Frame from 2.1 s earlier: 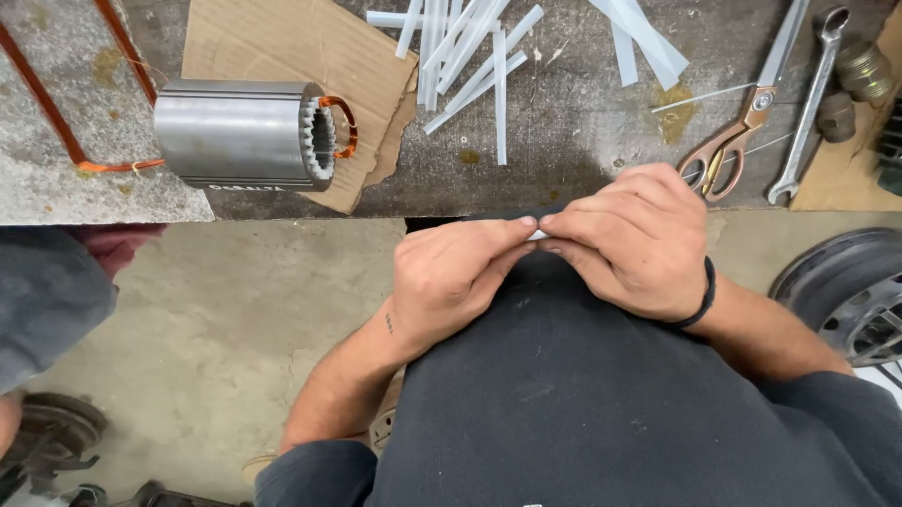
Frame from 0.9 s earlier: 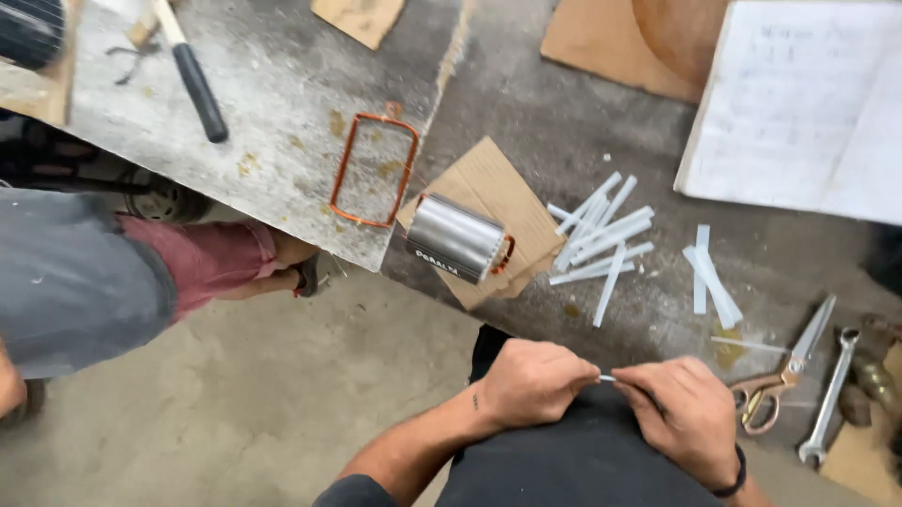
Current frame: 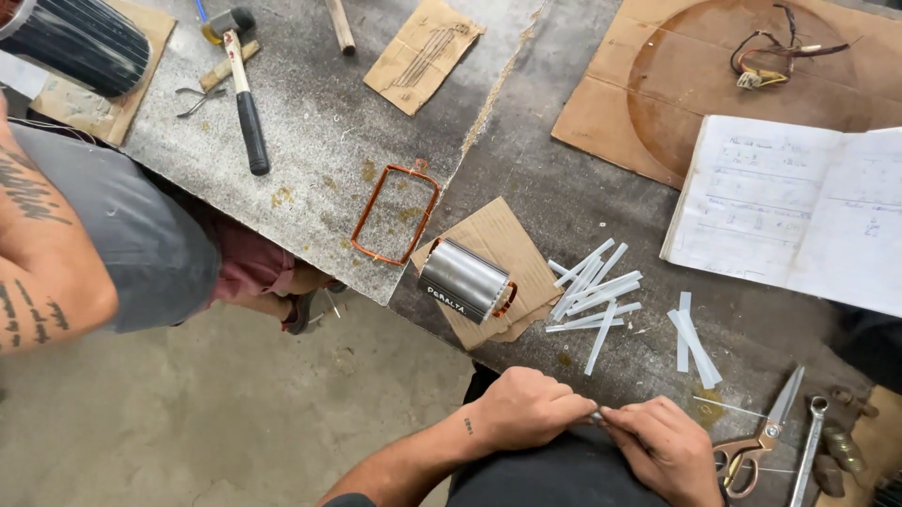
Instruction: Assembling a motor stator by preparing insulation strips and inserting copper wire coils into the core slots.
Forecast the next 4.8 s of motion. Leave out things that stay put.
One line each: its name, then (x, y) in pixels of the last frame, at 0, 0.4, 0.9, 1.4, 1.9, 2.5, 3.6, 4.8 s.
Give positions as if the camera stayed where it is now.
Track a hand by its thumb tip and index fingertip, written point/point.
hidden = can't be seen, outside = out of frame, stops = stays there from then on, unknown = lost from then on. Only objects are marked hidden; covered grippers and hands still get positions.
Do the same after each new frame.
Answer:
translucent white insulation strip: (596, 415) (594, 433) (596, 435) (595, 427) (584, 407) (587, 398) (585, 394) (604, 318)
left hand: (586, 411)/(588, 407) (570, 416)/(561, 429) (569, 422)/(556, 426) (562, 416)/(561, 405) (582, 408)/(570, 396) (586, 401)/(582, 388) (570, 385)/(572, 389) (573, 342)/(574, 331)
right hand: (606, 424)/(604, 414) (604, 438)/(606, 432) (614, 439)/(622, 438) (617, 441)/(639, 445) (597, 416)/(594, 401) (601, 410)/(595, 391) (603, 394)/(602, 386) (680, 376)/(694, 355)

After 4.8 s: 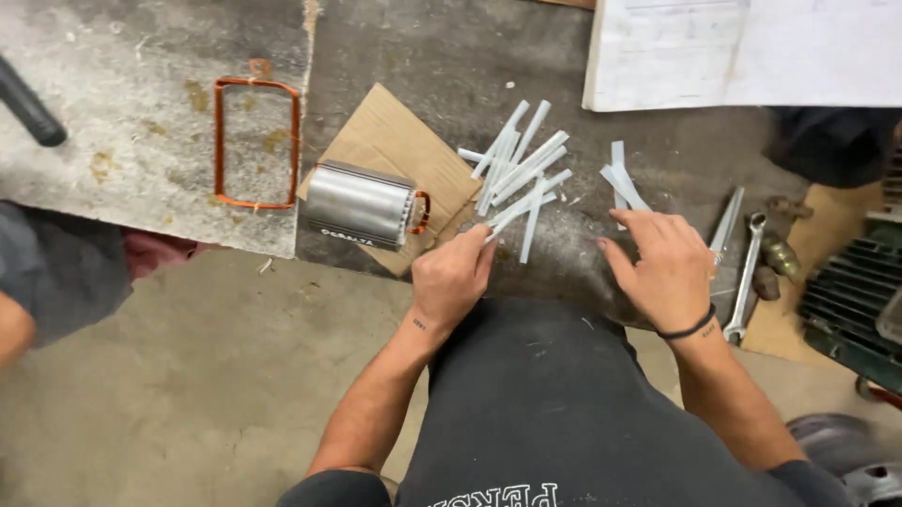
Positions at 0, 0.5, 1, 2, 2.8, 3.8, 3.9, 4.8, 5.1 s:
translucent white insulation strip: (510, 214) (444, 203) stops
translucent white insulation strip: (629, 194) (613, 186) (571, 238) (551, 266) (554, 288) (555, 333) (553, 334) (541, 314) (541, 325)
translucent white insulation strip: (627, 199) (612, 189) (595, 199) (559, 221) stops
folded translucent insulation strip: (533, 220) (513, 205) (495, 205) stops
left hand: (492, 244)/(489, 233) (528, 245)/(532, 214) (560, 264)/(553, 210) (545, 271)/(548, 251) (547, 288)/(553, 282) (528, 331)/(535, 332) (523, 333)/(529, 332) (539, 315)/(533, 312) (535, 317)/(511, 335)
right hand: (604, 239)/(613, 213) (613, 199)/(626, 182) (595, 235)/(595, 232) (554, 272)/(558, 257) (556, 287)/(558, 281) (580, 333)/(580, 333) (585, 335)/(584, 334) (556, 320)/(549, 311) (550, 323)/(545, 318)

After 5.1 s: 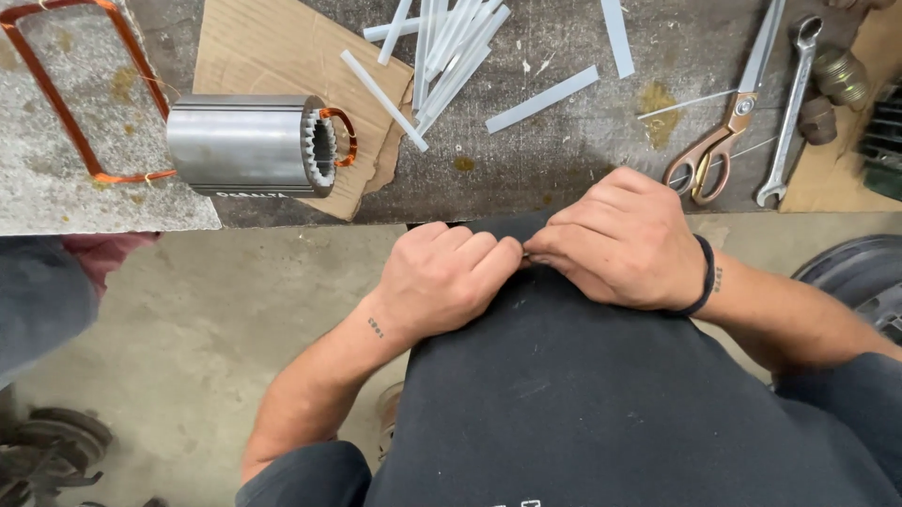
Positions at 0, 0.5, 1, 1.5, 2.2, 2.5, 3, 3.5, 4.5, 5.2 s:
translucent white insulation strip: (526, 255) (539, 280) (572, 213) (521, 224) (531, 220) (525, 223) (526, 233) (559, 235) (562, 273) (572, 230)
left hand: (517, 245)/(489, 270) (502, 295)/(462, 302) (522, 241)/(512, 242) (528, 248)/(526, 202) (523, 223)/(526, 209) (520, 223)/(521, 211) (502, 232)/(520, 229) (518, 233)/(517, 237) (534, 286)/(512, 278) (511, 245)/(510, 236)
right hand: (535, 254)/(531, 243) (579, 273)/(582, 261) (586, 219)/(579, 202) (536, 232)/(526, 207) (542, 214)/(542, 206) (538, 218)/(538, 212) (540, 227)/(541, 224) (588, 233)/(592, 222) (593, 276)/(593, 264) (574, 247)/(635, 165)

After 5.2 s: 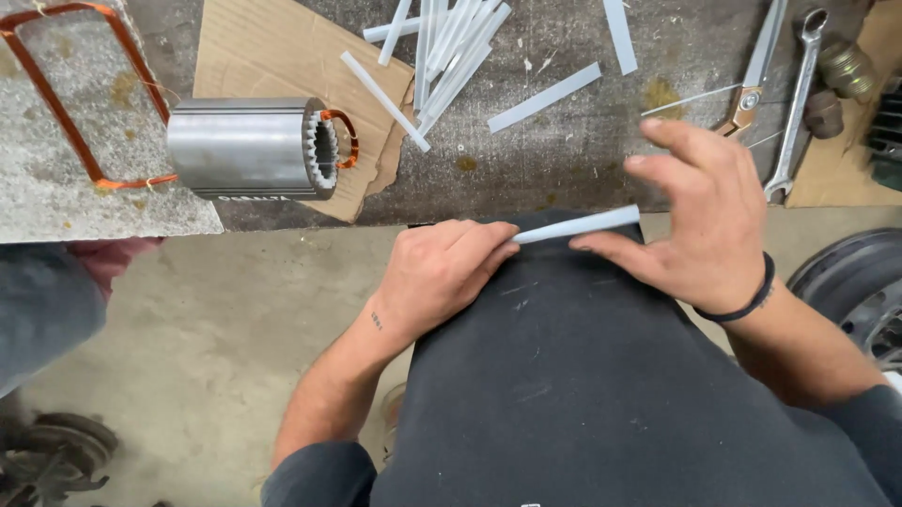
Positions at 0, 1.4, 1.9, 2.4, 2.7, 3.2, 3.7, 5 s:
translucent white insulation strip: (572, 227) (480, 54) stops
translucent white insulation strip: (544, 97) (523, 151) (521, 169) (521, 186) (526, 205) (527, 239) (451, 200) (514, 202)
left hand: (511, 243)/(510, 234) (524, 176)/(527, 127) (507, 179)/(511, 156) (515, 195)/(515, 183) (518, 199)/(527, 200) (470, 243)/(478, 245) (408, 229)/(399, 229) (514, 209)/(504, 196)
right hand: (575, 244)/(636, 159) (531, 147)/(540, 144) (526, 175)/(530, 158) (524, 181)/(522, 177) (540, 191)/(538, 194) (568, 225)/(574, 227) (549, 199)/(572, 165) (523, 206)/(521, 189)

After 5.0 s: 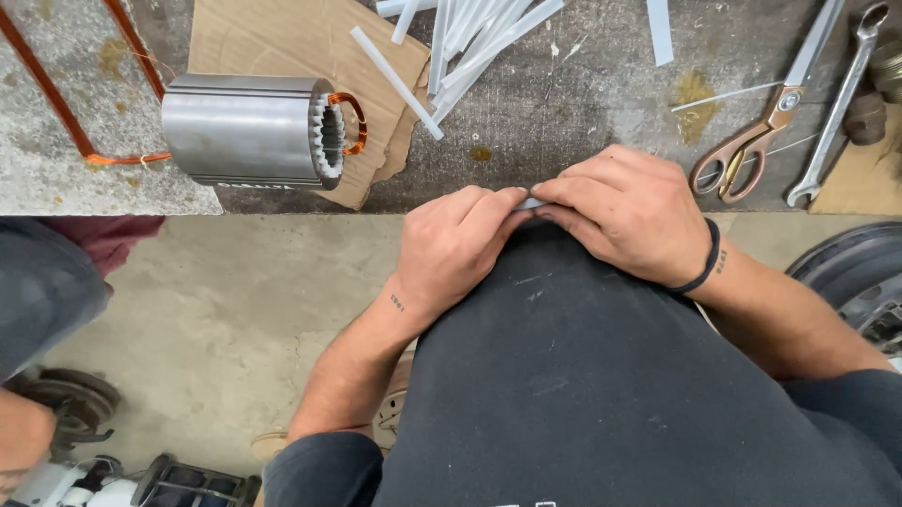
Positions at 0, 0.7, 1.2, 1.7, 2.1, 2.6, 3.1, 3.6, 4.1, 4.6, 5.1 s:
translucent white insulation strip: (530, 203) (528, 226) (556, 235) (572, 234) (537, 226) (540, 207) (554, 214) (515, 110) (502, 42) stops
translucent white insulation strip: (660, 21) (660, 21) (660, 21) (660, 21) (660, 21) (660, 21) (660, 21) (660, 21) (620, 6) (529, 182) (542, 188)
left hand: (529, 210)/(519, 195) (523, 231)/(514, 227) (519, 242)/(511, 240) (517, 242)/(504, 240) (523, 230)/(511, 224) (516, 225)/(537, 199) (512, 226)/(520, 212) (464, 144)/(462, 144) (560, 186)/(564, 145) (526, 177)/(524, 171) (527, 191)/(525, 171)
right hand: (539, 206)/(538, 188) (536, 226)/(540, 214) (592, 230)/(595, 224) (606, 236)/(649, 233) (558, 244)/(555, 218) (549, 208)/(549, 200) (576, 211)/(584, 201) (665, 100)/(663, 109) (667, 54)/(661, 34) (567, 192)/(580, 168) (540, 192)/(546, 173)

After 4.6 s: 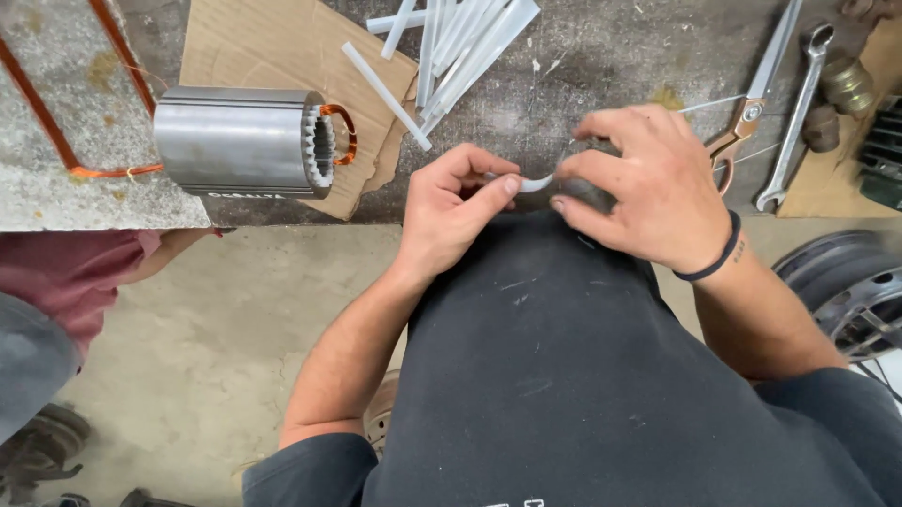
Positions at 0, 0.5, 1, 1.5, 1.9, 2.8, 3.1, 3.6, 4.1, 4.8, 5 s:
translucent white insulation strip: (521, 183) (535, 187) (536, 218) (543, 235) (502, 220) (496, 231) (509, 262) (524, 280) (546, 171) (521, 199) (525, 196)
left hand: (517, 182)/(514, 176) (518, 195)/(516, 176) (533, 226)/(533, 211) (517, 238)/(521, 236) (426, 243)/(449, 249) (484, 220)/(467, 254) (503, 262)/(468, 280) (476, 291)/(436, 307) (538, 218)/(516, 218) (513, 210)/(510, 188) (518, 205)/(521, 185)
right hand: (555, 197)/(567, 173) (530, 196)/(535, 177) (542, 214)/(540, 209) (564, 229)/(566, 225) (630, 186)/(599, 205) (504, 237)/(506, 219) (525, 256)/(517, 251) (585, 270)/(576, 261) (554, 176)/(539, 172) (525, 205)/(534, 188) (529, 196)/(537, 181)

